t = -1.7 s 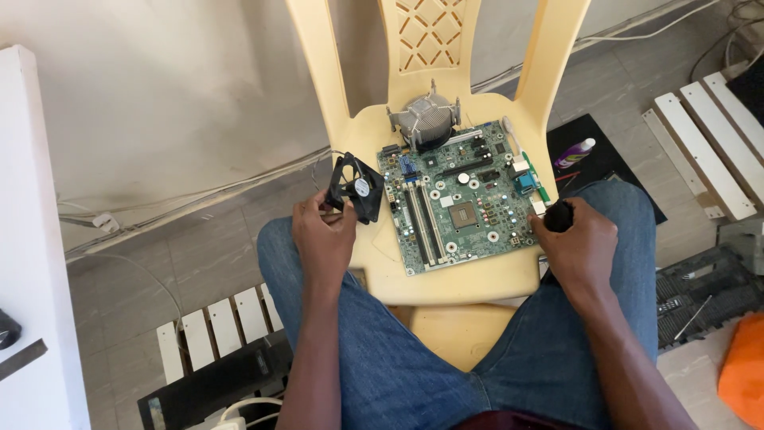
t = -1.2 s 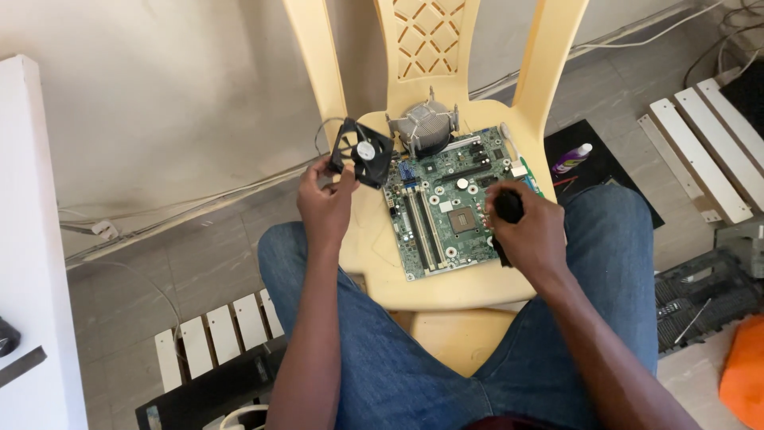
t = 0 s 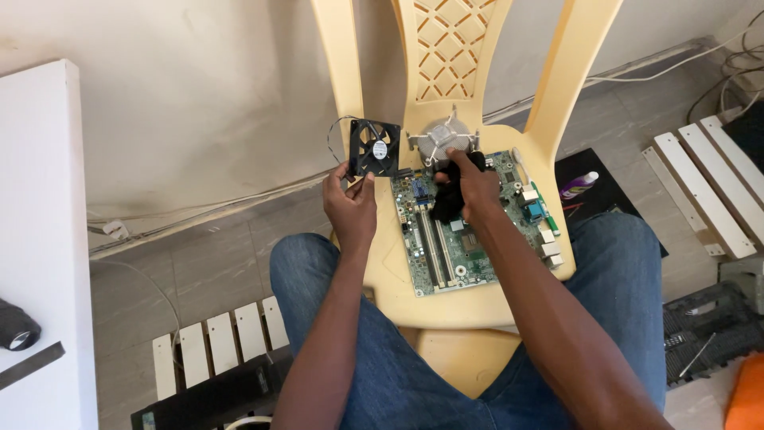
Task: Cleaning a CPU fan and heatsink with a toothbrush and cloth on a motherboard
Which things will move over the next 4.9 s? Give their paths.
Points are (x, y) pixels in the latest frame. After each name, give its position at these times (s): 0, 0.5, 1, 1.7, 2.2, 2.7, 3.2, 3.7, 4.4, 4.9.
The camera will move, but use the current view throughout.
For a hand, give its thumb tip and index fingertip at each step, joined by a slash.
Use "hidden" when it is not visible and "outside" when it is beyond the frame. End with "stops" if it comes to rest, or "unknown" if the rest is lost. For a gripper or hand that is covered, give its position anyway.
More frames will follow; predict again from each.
small square black fan: (375, 148) (419, 138) (453, 124) stops
round CPU fan with heatsink: (445, 145) (563, 124) (557, 179) (529, 196) (495, 215) (464, 228) (475, 263) (471, 265) (464, 258) (403, 245)
black cloth: (451, 191) (570, 197) (573, 247) (556, 250) (527, 263) (529, 287) (574, 303) (560, 303) (549, 309) (578, 255)
left hand: (366, 176)/(348, 165) (404, 159)/(389, 145) (431, 131)/(423, 115) (438, 211)/(445, 205) (475, 224)/(480, 215) (451, 250)/(463, 225) (408, 256)/(456, 247) (442, 279)/(456, 263) (440, 272)/(461, 240) (362, 262)/(401, 204)
right hand: (447, 149)/(456, 168) (595, 131)/(561, 155) (577, 200)/(564, 207) (535, 226)/(541, 234) (477, 249)/(522, 223) (487, 273)/(509, 245) (528, 282)/(536, 270) (592, 263)/(544, 286) (555, 279)/(544, 282) (570, 280)/(594, 224)

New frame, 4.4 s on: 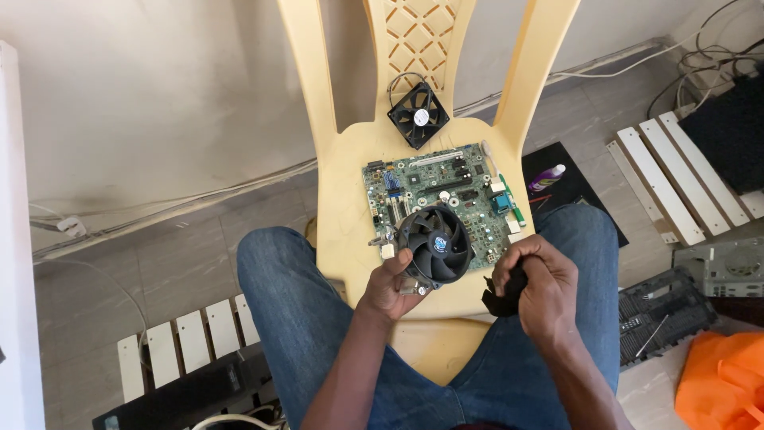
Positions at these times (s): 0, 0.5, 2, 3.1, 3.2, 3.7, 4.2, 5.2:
round CPU fan with heatsink: (432, 245) (367, 231) (407, 259) (408, 240) (406, 242) stops
black cloth: (509, 290) (535, 237) (438, 189) stops
green and white toothbrush: (504, 184) (504, 184) (519, 184) (432, 265) (460, 240) (433, 269) (424, 280) (467, 243)
left hand: (410, 260)/(430, 227) (327, 249)/(368, 190) (359, 275)/(437, 206) (380, 252)/(414, 196) (379, 257)/(410, 210) (350, 263)/(406, 203) (353, 265)/(406, 207) (365, 258)/(408, 212)
right hand: (517, 262)/(506, 265) (530, 263)/(552, 209) (524, 219)/(533, 209) (461, 297)/(453, 263) (480, 276)/(482, 243) (459, 303)/(450, 271) (455, 306)/(437, 276) (497, 266)/(484, 243)

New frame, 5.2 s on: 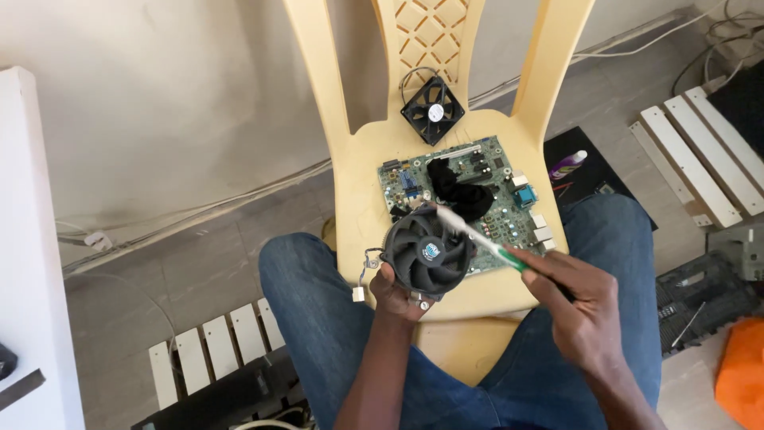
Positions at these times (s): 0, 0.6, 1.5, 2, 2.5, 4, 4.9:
round CPU fan with heatsink: (429, 252) (439, 262) (471, 270) (477, 276) (469, 270) (459, 277) (469, 277)
green and white toothbrush: (494, 248) (501, 261) (493, 296) (502, 299) (501, 301) (512, 313) (498, 289)
left hand: (387, 267)/(428, 216) (391, 271)/(450, 214) (427, 277)/(462, 272) (441, 289)/(467, 279) (426, 282)/(456, 265) (413, 285)/(441, 290) (414, 291)/(448, 286)
right hand: (527, 271)/(511, 247) (536, 286)/(519, 257) (527, 321)/(507, 292) (544, 325)/(521, 299) (543, 322)/(520, 299) (560, 318)/(538, 310) (545, 309)/(523, 296)

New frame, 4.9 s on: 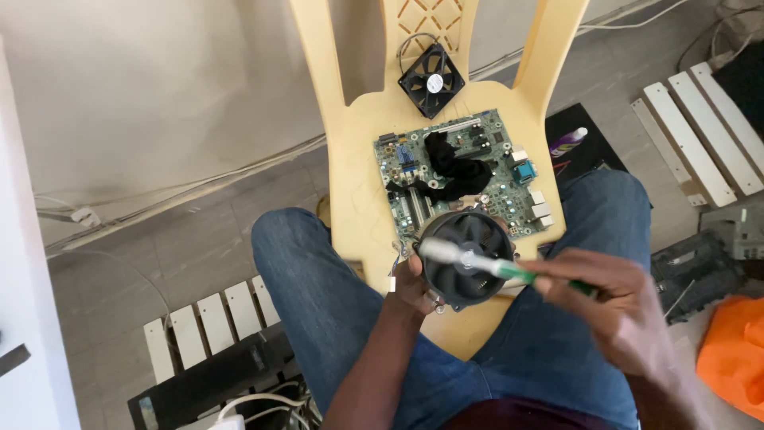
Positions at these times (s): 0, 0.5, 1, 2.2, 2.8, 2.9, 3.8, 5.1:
round CPU fan with heatsink: (466, 257) (467, 262) (473, 253) (458, 261) (458, 257) (457, 255) (464, 261) (451, 220)
green and white toothbrush: (497, 268) (511, 257) (517, 258) (527, 266) (512, 294) (540, 252) (496, 294) (511, 255)
left hand: (410, 272)/(444, 266) (420, 263)/(459, 244) (415, 269)/(486, 227) (409, 260)/(464, 233) (406, 262)/(481, 222) (403, 260)/(475, 221) (413, 266)/(485, 227) (462, 242)/(441, 202)
right hand: (544, 287)/(522, 274) (558, 283)/(539, 265) (560, 279)/(540, 259) (571, 282)/(550, 264) (560, 294)/(537, 280) (592, 266)/(570, 253) (540, 296)/(514, 284) (539, 278)/(535, 258)

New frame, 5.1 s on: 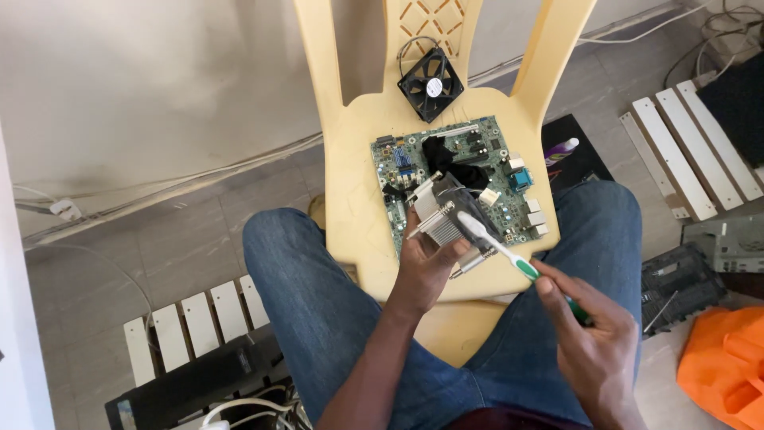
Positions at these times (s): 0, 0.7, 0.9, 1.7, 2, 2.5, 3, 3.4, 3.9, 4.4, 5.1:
round CPU fan with heatsink: (454, 220) (454, 219) (455, 220) (457, 221) (464, 222) (458, 223) (453, 219) (447, 219) (452, 218) (436, 222) (450, 226)
green and white toothbrush: (513, 258) (533, 273) (517, 273) (506, 251) (500, 255) (502, 258) (501, 252) (512, 250) (496, 252) (500, 255) (589, 186)
left hand: (464, 242)/(444, 201) (428, 225)/(447, 227) (409, 222)/(474, 191) (404, 219)/(475, 190) (415, 227)/(475, 192) (406, 224)/(478, 196) (406, 228)/(463, 191) (400, 235)/(459, 189) (402, 226)/(462, 197) (387, 229)/(471, 202) (399, 205)/(491, 219)
right hand: (541, 282)/(537, 262) (566, 282)/(559, 267) (544, 284)/(541, 267) (542, 251)/(542, 238) (533, 254)/(531, 241) (534, 255)/(537, 242) (533, 253)/(534, 236) (540, 255)/(543, 238) (524, 254)/(530, 237) (540, 255)/(542, 238) (578, 207)/(534, 231)

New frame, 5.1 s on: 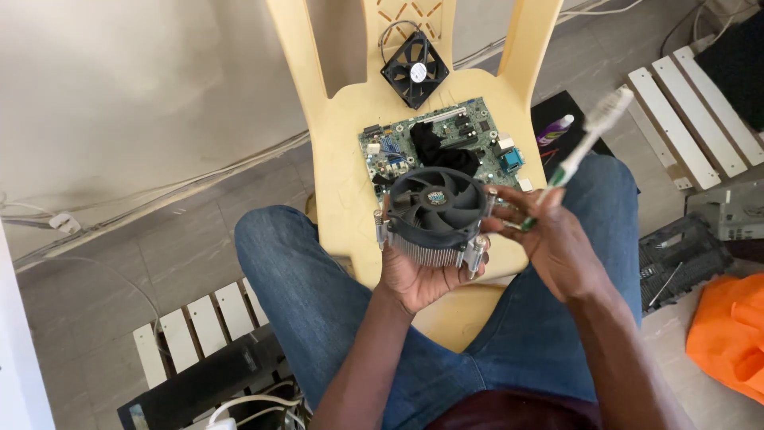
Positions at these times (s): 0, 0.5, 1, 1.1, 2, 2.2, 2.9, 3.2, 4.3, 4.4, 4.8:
round CPU fan with heatsink: (434, 215) (474, 221) (481, 209) (476, 208) (443, 221) (448, 233) (431, 222) stops
green and white toothbrush: (571, 164) (547, 156) (547, 159) (533, 162) (509, 152) (483, 168) (477, 248) (486, 245) (499, 235) (488, 238) (475, 240)
left hand: (383, 198)/(477, 205) (411, 208)/(480, 229) (431, 223)/(451, 201) (445, 222)/(453, 204) (396, 197)/(445, 187) (400, 203)/(452, 196) (379, 201)/(437, 189) (374, 198)/(427, 183) (366, 202)/(430, 183) (378, 200)/(440, 184) (370, 199)/(437, 184)
right hand: (560, 187)/(520, 214) (502, 187)/(493, 198) (504, 181)/(495, 184) (495, 185)/(486, 188) (475, 185)/(471, 224) (509, 188)/(494, 244) (511, 252)/(498, 241) (517, 251)/(508, 239) (530, 243)/(523, 231) (520, 246)/(514, 232) (504, 247)/(496, 235)

